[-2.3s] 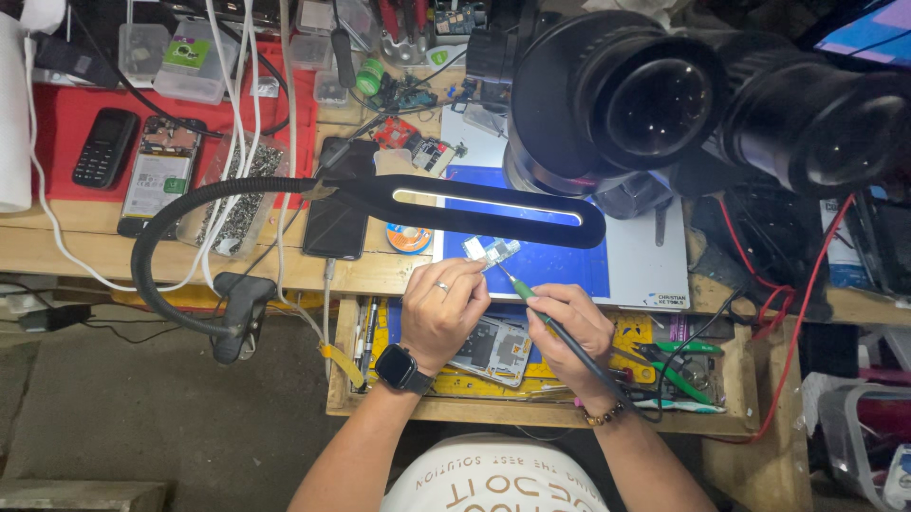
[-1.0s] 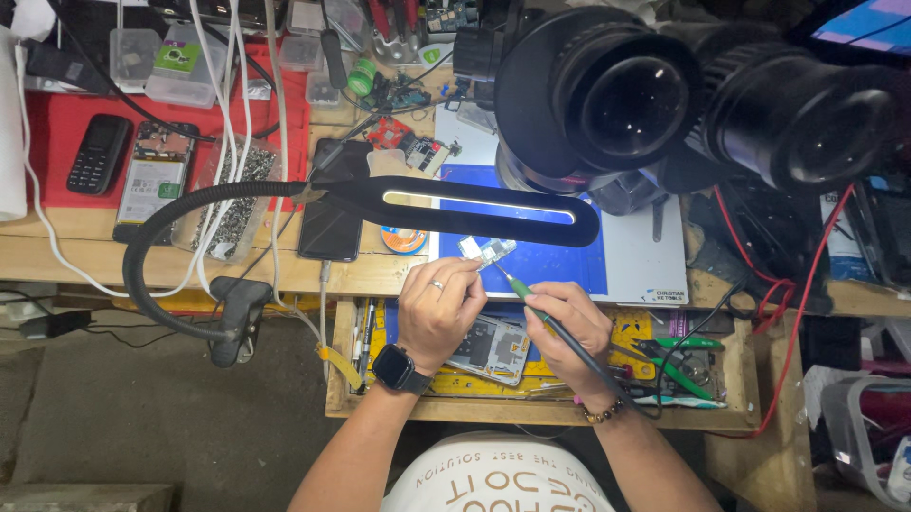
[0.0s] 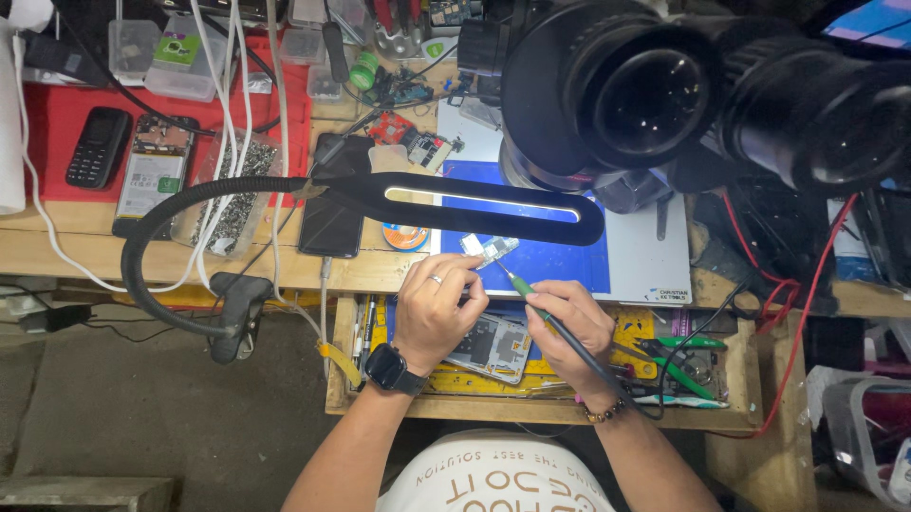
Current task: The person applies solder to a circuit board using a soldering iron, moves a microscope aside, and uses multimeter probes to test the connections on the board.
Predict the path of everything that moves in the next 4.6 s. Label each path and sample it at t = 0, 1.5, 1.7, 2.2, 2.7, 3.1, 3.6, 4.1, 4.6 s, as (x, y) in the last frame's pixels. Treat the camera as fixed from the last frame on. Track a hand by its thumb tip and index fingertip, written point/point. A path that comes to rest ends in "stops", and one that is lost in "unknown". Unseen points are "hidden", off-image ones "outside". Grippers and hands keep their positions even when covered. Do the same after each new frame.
green-handled soldering iron: hidden hidden hidden (605, 306) (804, 14) hidden hidden hidden hidden
small blue circuit board: (494, 249) (493, 249) (493, 249) (494, 253) (499, 250) (492, 244) (483, 215) (493, 223) (489, 194)
left hand: (475, 279)/(472, 281) (475, 282)/(473, 284) (475, 282)/(473, 284) (477, 286)/(474, 286) (485, 284)/(482, 285) (479, 281)/(474, 282) (487, 258)/(481, 252) (454, 301)/(453, 290) (378, 334)/(379, 321)

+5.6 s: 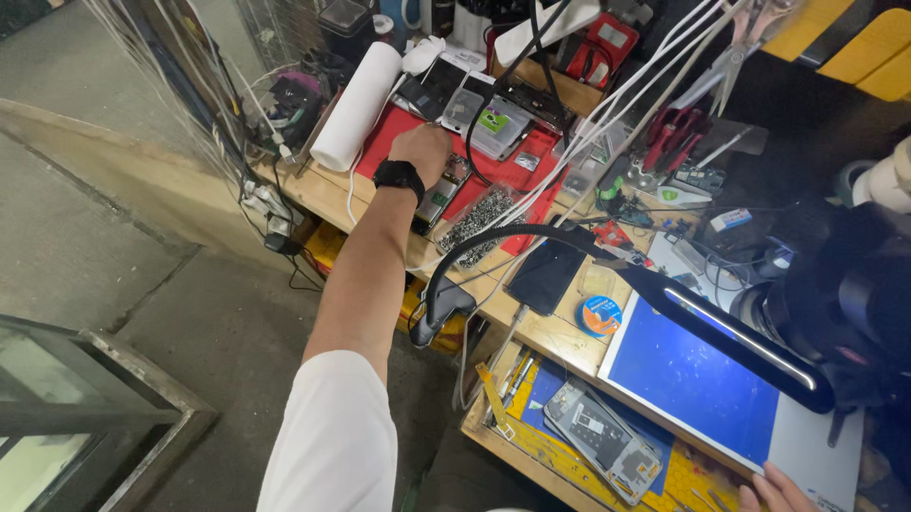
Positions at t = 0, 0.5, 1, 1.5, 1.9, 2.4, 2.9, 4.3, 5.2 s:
phone motherboard with metal shields: (455, 168) (456, 169) (456, 166) (456, 163) (455, 161) (446, 142) (499, 401) (699, 365) (689, 378)
left hand: (438, 148)/(438, 150) (454, 155)/(451, 154) (465, 168)/(456, 152) (462, 162)/(454, 150) (459, 149)/(451, 147) (439, 134)/(441, 121) (494, 396)/(501, 383) (680, 380)/(692, 347) (675, 388)/(673, 369)
right hand: (742, 473)/(753, 468) (712, 470)/(721, 464) (701, 470)/(710, 464) (694, 475)/(702, 469) (690, 478)/(698, 470) (688, 485)/(696, 476) outside/(705, 506) (723, 392)/(729, 378) (723, 401)/(735, 392)

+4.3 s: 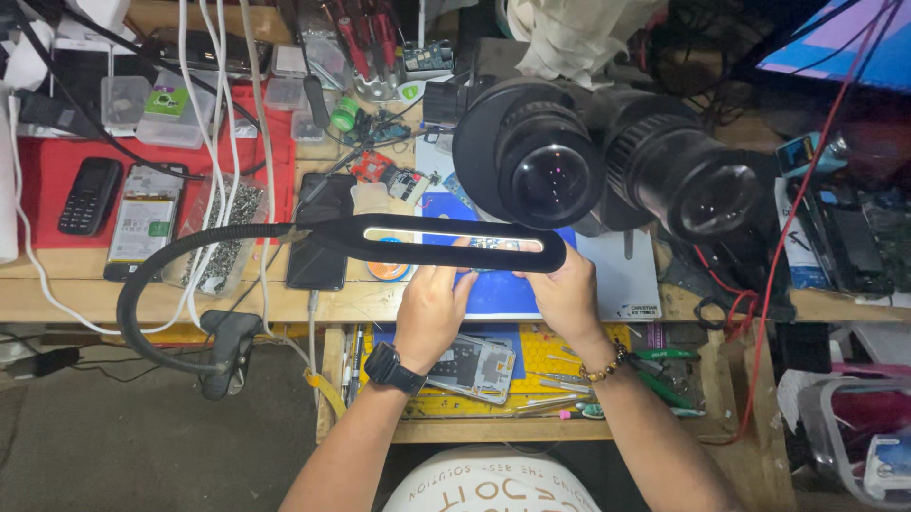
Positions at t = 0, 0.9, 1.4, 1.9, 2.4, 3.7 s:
phone motherboard with metal shields: (494, 245) (491, 263) (491, 260) (481, 284) (483, 278) (497, 247)
left hand: (473, 274)/(466, 239) (477, 282)/(465, 266) (481, 287)/(469, 265) (489, 309)/(468, 255) (468, 292)/(474, 238) (478, 274)/(474, 241)
right hand: (520, 259)/(519, 244) (518, 270)/(523, 257) (519, 270)/(525, 259) (503, 311)/(501, 297) (506, 317)/(501, 301) (515, 275)/(520, 248)

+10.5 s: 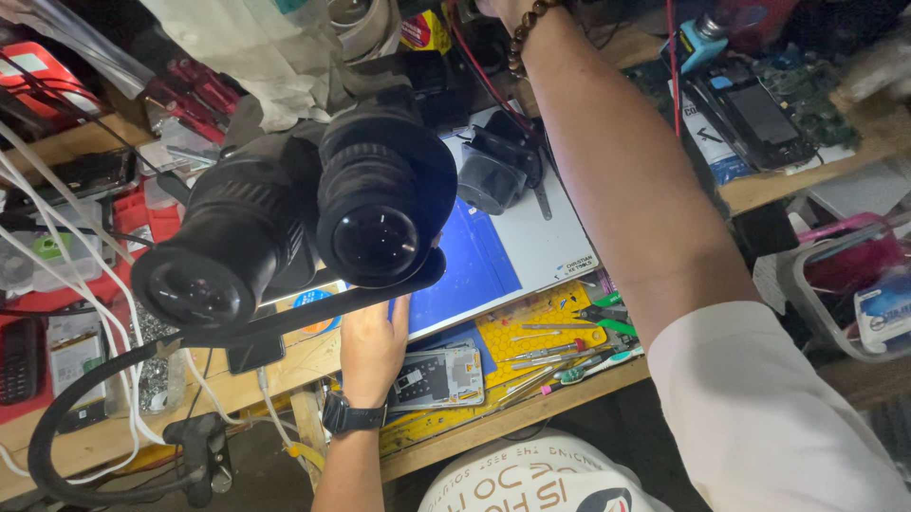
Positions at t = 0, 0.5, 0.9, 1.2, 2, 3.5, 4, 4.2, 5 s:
red multimeter probe with lead: hidden (680, 234) (680, 234) (683, 245) (695, 247) (717, 386) (717, 378) (715, 403) (451, 349)
left hand: (406, 293)/(400, 285) (407, 295)/(395, 267) (411, 301)/(401, 271) (413, 306)/(404, 275) (413, 307)/(400, 277) (693, 460)/(685, 417) (686, 441)/(672, 411) (677, 452)/(659, 434) (520, 451)/(546, 442)

